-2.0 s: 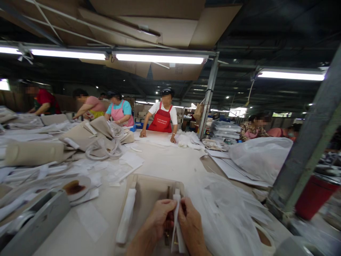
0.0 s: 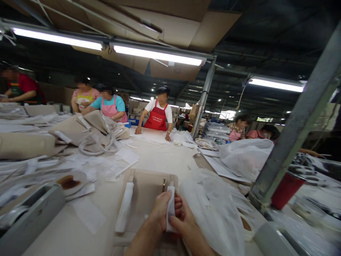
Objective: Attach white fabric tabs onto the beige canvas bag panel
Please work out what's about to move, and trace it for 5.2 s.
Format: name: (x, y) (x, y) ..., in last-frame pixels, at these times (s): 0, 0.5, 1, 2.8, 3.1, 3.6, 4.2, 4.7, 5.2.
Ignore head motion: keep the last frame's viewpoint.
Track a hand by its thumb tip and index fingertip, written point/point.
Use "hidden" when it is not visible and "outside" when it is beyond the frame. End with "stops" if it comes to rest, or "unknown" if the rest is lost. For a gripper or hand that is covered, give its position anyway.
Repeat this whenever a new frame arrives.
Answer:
white fabric wrap strip: (171, 208) (169, 207) (170, 207) (172, 209) (173, 204) (173, 210) (173, 213) stops
left hand: (171, 191)/(174, 195) (172, 186)/(172, 199) (175, 198)/(177, 199) (177, 193)/(176, 202) (176, 191)/(176, 202) (169, 186)/(176, 199) (173, 188)/(177, 202) (171, 189)/(180, 206) (172, 189)/(177, 202)
right hand: (170, 217)/(174, 196) (171, 188)/(171, 202) (173, 186)/(172, 194) unknown

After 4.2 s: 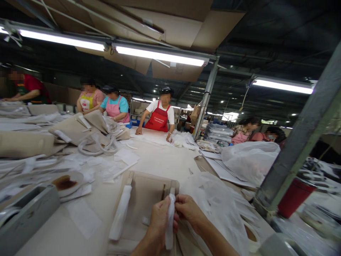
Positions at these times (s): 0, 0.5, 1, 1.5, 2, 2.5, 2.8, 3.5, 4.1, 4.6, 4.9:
white fabric wrap strip: (170, 219) (171, 218) (173, 220) (170, 213) (168, 204) (168, 206) (170, 206) (172, 221) (174, 219) (169, 219) (169, 216)
left hand: (171, 191)/(176, 207) (169, 192)/(178, 211) (170, 193)/(176, 207) (169, 191)/(174, 203) (169, 197)/(170, 202) (170, 200)/(170, 204) (172, 198)/(171, 204) (174, 195)/(174, 204) (174, 218)/(182, 221) (172, 218)/(174, 225) (173, 221)/(173, 226)
right hand: (174, 207)/(172, 207) (169, 200)/(170, 202) (169, 198)/(169, 202) (174, 195)/(173, 203) (173, 188)/(176, 200) (169, 195)/(170, 189) (175, 199)/(175, 194) (175, 199)/(176, 204) (177, 225)/(172, 214) (170, 237)/(165, 219) (166, 237)/(165, 217)

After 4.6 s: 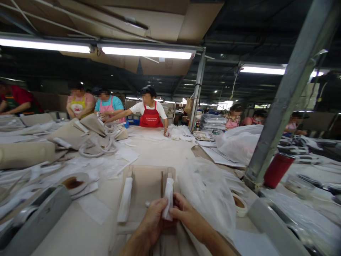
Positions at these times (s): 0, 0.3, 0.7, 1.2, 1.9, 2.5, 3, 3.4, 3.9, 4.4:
left hand: (170, 197)/(174, 203) (171, 198)/(172, 204) (169, 196)/(170, 204) (171, 199)/(171, 203) (172, 198)/(170, 204) (173, 204)/(171, 209) (173, 207)/(171, 211) (172, 209)/(170, 210) (170, 207)/(171, 210) (171, 207)/(170, 215)
right hand: (170, 212)/(165, 199) (167, 212)/(165, 198) (168, 192)/(169, 202) (165, 202)/(167, 203) (165, 192)/(160, 199) (164, 200)/(165, 203) (333, 242)/outside (315, 249)/outside outside outside

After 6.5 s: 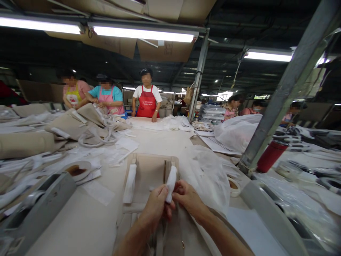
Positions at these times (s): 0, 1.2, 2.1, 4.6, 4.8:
beige canvas bag: (149, 193) (149, 193) (151, 192) (162, 115) (162, 115)
left hand: (172, 184)/(175, 190) (173, 189)/(156, 174) (125, 189)/(125, 187) (147, 193)/(156, 181) (176, 190)/(197, 182)
right hand: (171, 195)/(173, 190) (179, 175)/(163, 178) (178, 192)/(175, 187) (225, 194)/(225, 176) (222, 190)/(220, 172)

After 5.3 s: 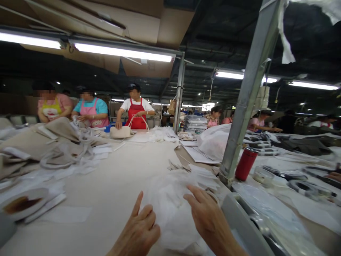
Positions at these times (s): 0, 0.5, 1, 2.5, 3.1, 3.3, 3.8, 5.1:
translucent white plastic bag: (173, 210) (172, 213) (173, 213) (171, 221) (172, 225) (171, 221) (174, 220) (173, 219)
left hand: (157, 226)/(153, 238) (135, 218)/(144, 222) (136, 216)/(145, 221) outside (137, 246)/outside (136, 244)/outside (137, 246)/outside (130, 240)/(132, 251)
right hand: (197, 205)/(184, 199) (169, 204)/(163, 210) (169, 209)/(162, 215) (171, 207)/(169, 214) (150, 202)/(155, 206) (162, 210)/(164, 214) (181, 220)/(178, 221) (175, 211)/(176, 207)

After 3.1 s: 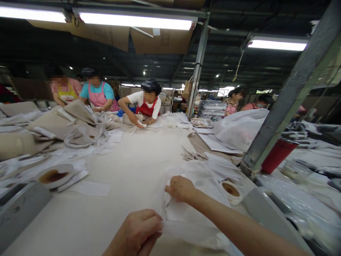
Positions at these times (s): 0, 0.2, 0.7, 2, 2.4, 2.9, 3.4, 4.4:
translucent white plastic bag: (192, 212) (191, 209) (194, 207) (193, 206) (195, 207) stops
bunch of small white fabric tabs: hidden hidden hidden (188, 195) (202, 197) outside outside (132, 245)
left hand: (158, 230)/(161, 244) (156, 227)/(157, 239) (158, 229)/(158, 240) (151, 223)/(153, 234) (152, 224)/(155, 233) (131, 201)/(132, 200) (136, 232)/(135, 241) (93, 214)/(101, 212)
right hand: (166, 186)/(171, 190) (179, 195)/(181, 199) (201, 208)/(198, 208) (193, 198)/(194, 194) (208, 200)/(213, 199) outside (144, 255)/outside (127, 237)/(127, 243)

